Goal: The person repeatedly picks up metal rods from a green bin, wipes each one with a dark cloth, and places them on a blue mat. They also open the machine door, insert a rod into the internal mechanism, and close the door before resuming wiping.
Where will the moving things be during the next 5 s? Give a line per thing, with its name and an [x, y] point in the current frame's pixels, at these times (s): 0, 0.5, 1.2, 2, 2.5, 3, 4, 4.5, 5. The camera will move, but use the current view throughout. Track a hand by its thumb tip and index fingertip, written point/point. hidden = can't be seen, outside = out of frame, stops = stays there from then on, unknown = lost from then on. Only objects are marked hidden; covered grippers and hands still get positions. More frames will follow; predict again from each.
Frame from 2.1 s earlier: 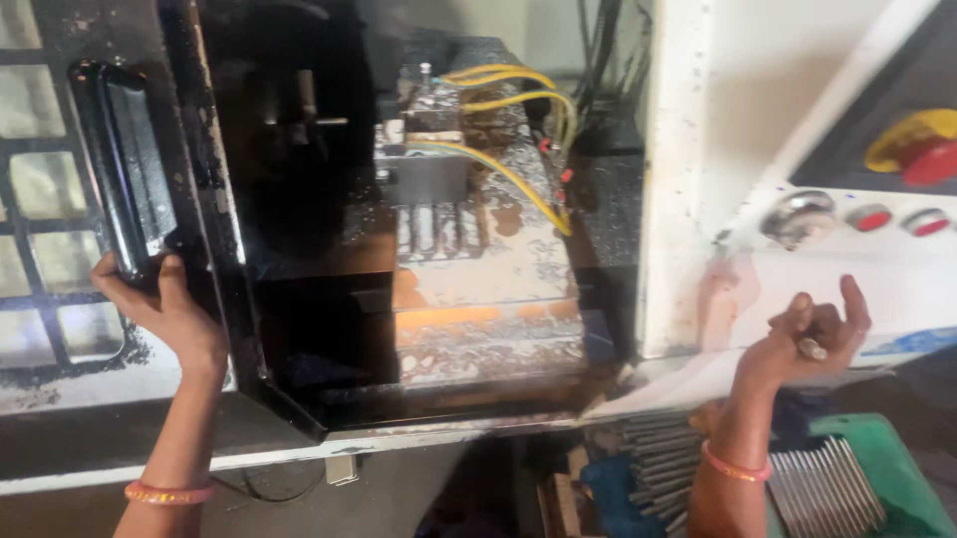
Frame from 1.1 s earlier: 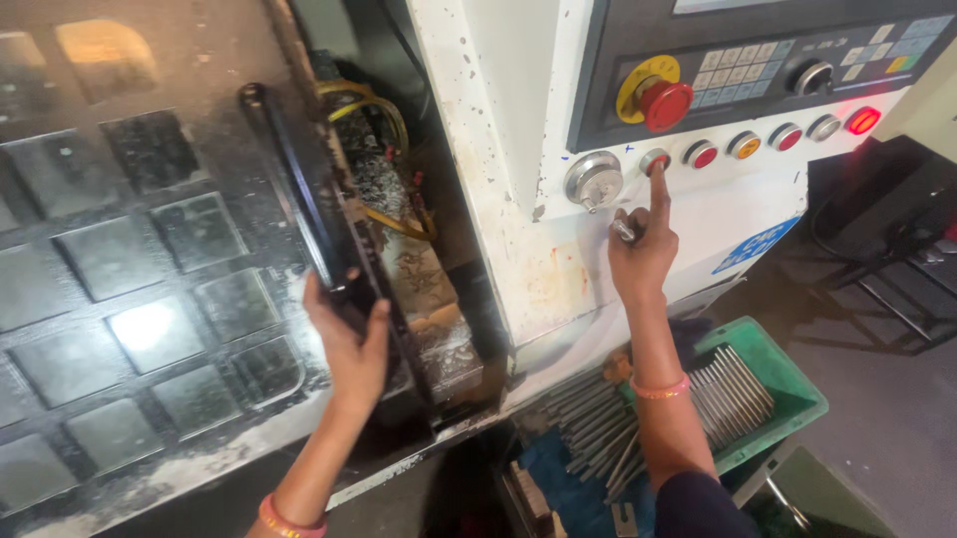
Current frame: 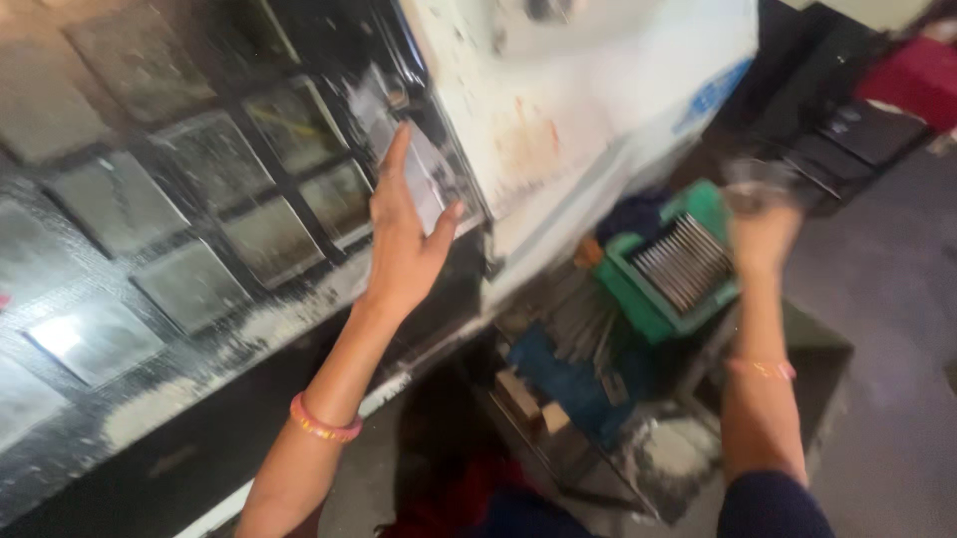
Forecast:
machined metal rod: [748, 191] [615, 334] [580, 364] [408, 454] [402, 455] [444, 428] [823, 369] [709, 272] hidden
flat notched metal gauge: [613, 386] [613, 386] [519, 410] [379, 446] [375, 464] [426, 433] [600, 398] [628, 383] [628, 383]
left hand: [456, 209]/[400, 134] [396, 445]/[366, 405] [405, 464]/[403, 439] [322, 481]/[351, 415] [323, 491]/[335, 424] [391, 429]/[401, 383] [604, 355]/[611, 365] [613, 379]/[603, 367] [544, 404]/[549, 401]
right hand: [752, 209]/[750, 203] [618, 348]/[629, 343] [575, 382]/[582, 371] [421, 463]/[415, 462] [415, 469]/[412, 460] [457, 441]/[466, 452] [811, 379]/[827, 381] [711, 276]/[713, 268] [698, 277]/[690, 264]

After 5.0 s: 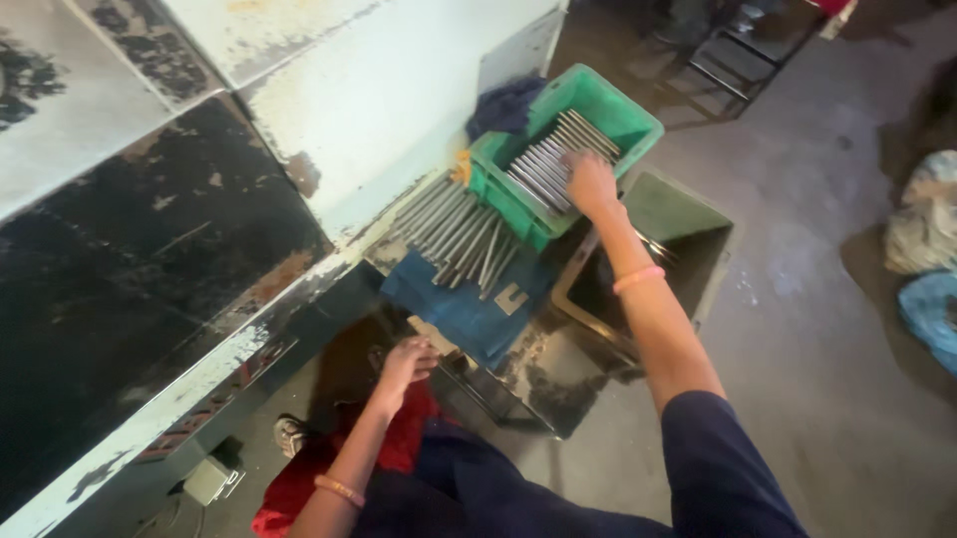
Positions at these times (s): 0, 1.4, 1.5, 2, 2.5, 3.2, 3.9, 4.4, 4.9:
dark green cloth: hidden [669, 277] [648, 296] [636, 293] [620, 283] [626, 286] [695, 281] [587, 292] [615, 323]
bunch of metal rods: hidden [627, 322] [627, 322] hidden hidden hidden [647, 263] [553, 325] [573, 329]
left hand: [425, 337]/[434, 333] [340, 404]/[349, 392] [338, 406]/[347, 394] [339, 420]/[347, 404] [303, 452]/[314, 435] [299, 460]/[309, 442] [347, 392]/[358, 374] [536, 307]/[529, 311] [572, 328]/[566, 341]
right hand: [570, 172]/[560, 159] [657, 273]/[665, 263] [637, 287]/[643, 278] [606, 290]/[630, 273] [596, 285]/[637, 264] [603, 277]/[627, 269] [719, 218]/[715, 213] [609, 243]/[600, 233] [638, 259]/[626, 242]

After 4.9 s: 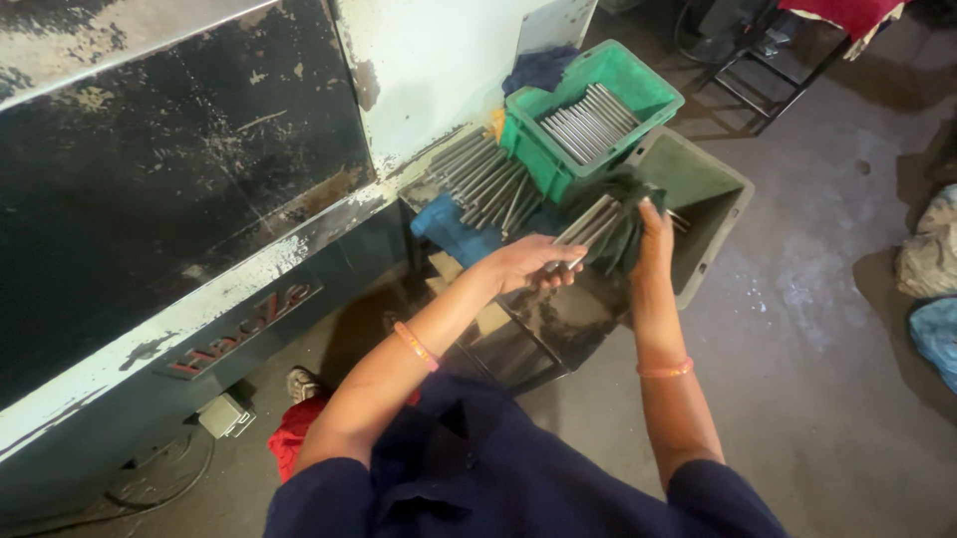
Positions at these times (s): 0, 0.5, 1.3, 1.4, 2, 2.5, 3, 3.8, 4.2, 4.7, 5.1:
dark green cloth: [622, 217] [672, 221] [542, 310] [542, 311] [652, 232] [506, 273] [547, 211] [509, 224] [548, 211] [456, 277] [472, 287]
bunch of metal rods: [585, 235] [534, 238] [490, 247] [487, 248] [454, 254] [507, 230] [481, 260] [475, 255] [476, 258] [469, 236] [477, 233]
left hand: [583, 250]/[576, 267] [542, 253]/[533, 267] [504, 315]/[493, 311] [501, 317]/[494, 314] [446, 274]/[439, 283] [495, 259]/[494, 248] [480, 286]/[484, 299] [482, 283]/[486, 283] [478, 286]/[483, 292] [457, 294]/[449, 284] [447, 260]/[441, 242]
right hand: [648, 191]/[638, 180] [683, 219]/[687, 196] [530, 311]/[520, 277] [528, 313]/[519, 281] [658, 198]/[661, 182] [525, 230]/[501, 234] [584, 165]/[554, 173] [532, 182]/[512, 182] [572, 180]/[554, 192] [459, 263]/[458, 252] [474, 274]/[472, 251]

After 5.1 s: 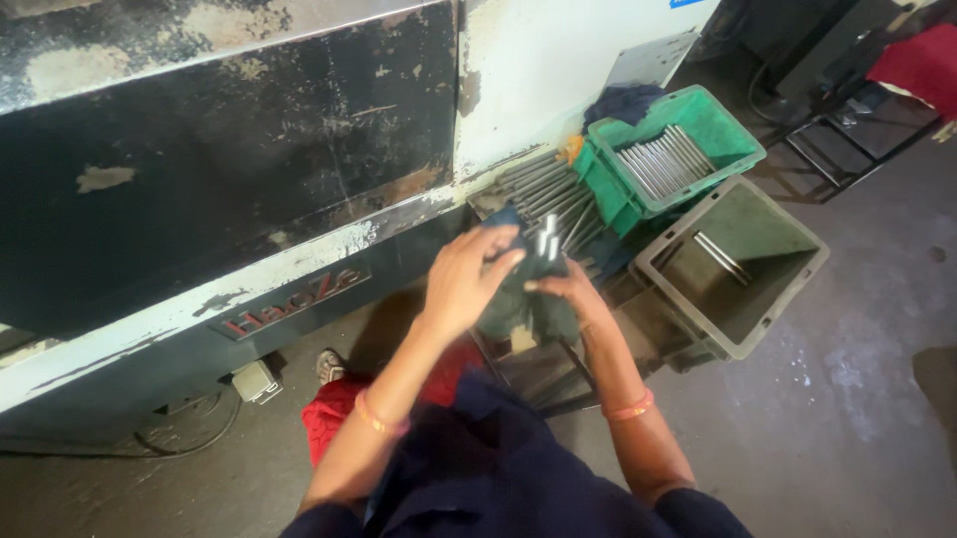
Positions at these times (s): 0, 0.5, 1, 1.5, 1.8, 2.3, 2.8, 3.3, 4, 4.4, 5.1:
dark green cloth: [526, 299] [530, 319] [582, 262] [502, 320] [551, 318] [541, 313] [574, 307] [582, 292] [563, 336] [579, 326] [790, 252]
bunch of metal rods: [546, 247] [511, 251] [479, 264] [470, 264] [458, 240] [519, 287] [541, 298] [529, 284] [525, 168] [526, 166] hidden
left hand: [516, 267]/[511, 250] [527, 234]/[526, 247] [449, 209]/[461, 212] [460, 222]/[469, 212] [417, 204]/[426, 195] [511, 291]/[512, 280] [533, 312]/[533, 317] [528, 298]/[538, 315] [531, 165]/[521, 146] [518, 181]/[511, 159] [483, 218]/[483, 198]
right hand: [532, 286]/[531, 264] [532, 306]/[530, 272] [579, 244]/[605, 238] [508, 290]/[496, 271] [558, 294]/[553, 282] [557, 272]/[546, 268] [568, 287]/[567, 281] [582, 275]/[578, 268] [564, 317]/[562, 306] [584, 307]/[584, 294] [781, 236]/[797, 237]

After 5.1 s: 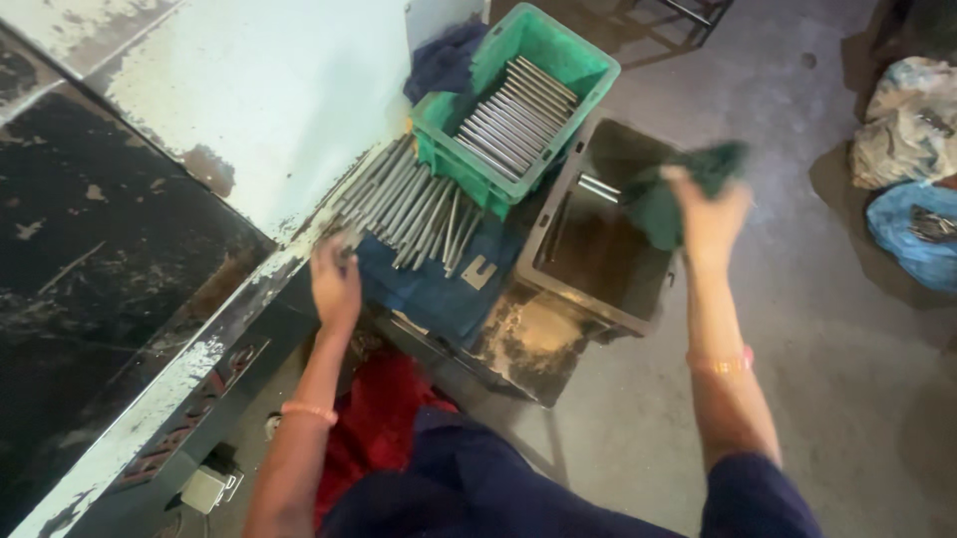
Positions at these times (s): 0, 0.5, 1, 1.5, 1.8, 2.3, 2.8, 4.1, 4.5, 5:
dark green cloth: [680, 194] [585, 213] [583, 213] [599, 197] [634, 173] [509, 239] [534, 236] [366, 300] [435, 327] [519, 344]
pair of metal rods: [558, 227] [567, 212] [576, 197] [585, 183] [583, 209] [460, 284] [433, 287] [437, 261] [391, 305] [361, 287]
left hand: [352, 257]/[342, 235] [293, 328]/[279, 309] [274, 376]/[261, 361] [257, 396]/[244, 382] [315, 346]/[314, 330] [465, 293]/[455, 260] [434, 286]/[418, 288] [408, 320]/[402, 284] [415, 296]/[425, 276] [342, 213]/[354, 213]
right hand: [666, 182]/[683, 172] [542, 226]/[570, 199] [558, 198]/[576, 189] [578, 194]/[602, 187] [633, 148]/[637, 139] [503, 196]/[493, 184] [523, 250]/[543, 194] [414, 265]/[406, 250] [430, 323]/[412, 297] [520, 336]/[502, 316]

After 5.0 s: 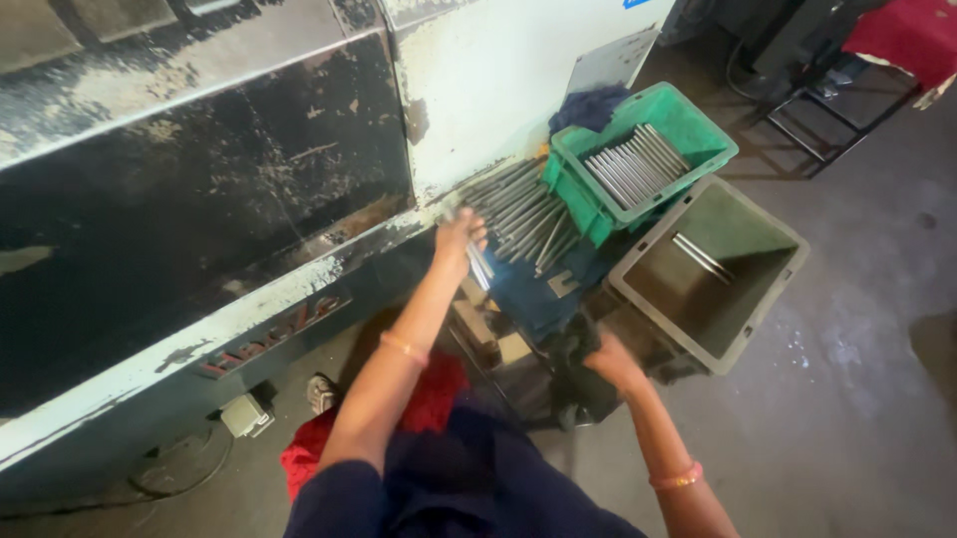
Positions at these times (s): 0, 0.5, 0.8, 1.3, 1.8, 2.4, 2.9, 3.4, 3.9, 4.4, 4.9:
dark green cloth: [576, 366] [595, 363] [715, 338] [719, 279] [635, 324] [664, 286] [627, 277] [600, 285] [609, 330] [559, 307] [540, 355]
pair of metal rods: [471, 254] [527, 184] hidden hidden hidden hidden hidden hidden hidden hidden hidden
shiny metal rod: hidden hidden hidden hidden hidden [652, 271] [606, 260] [572, 252] [535, 243] [582, 273] [484, 249]
left hand: [473, 195]/[480, 200] [531, 182]/[533, 163] [534, 213]/[537, 174] [493, 241]/[486, 208] [402, 283]/[392, 257] [391, 301]/[384, 277] [607, 271]/[609, 248] [587, 283]/[588, 269] [503, 228]/[511, 216] [538, 294]/[535, 274] [473, 198]/[497, 207]
right hand: [579, 359]/[567, 337] [611, 367]/[603, 353] [737, 348]/[735, 326] [703, 285]/[719, 269] [624, 325]/[631, 335] [655, 303]/[676, 291] [615, 299]/[622, 260] [570, 301]/[580, 275] [597, 312]/[603, 290] [557, 275]/[554, 267] [523, 354]/[531, 336]

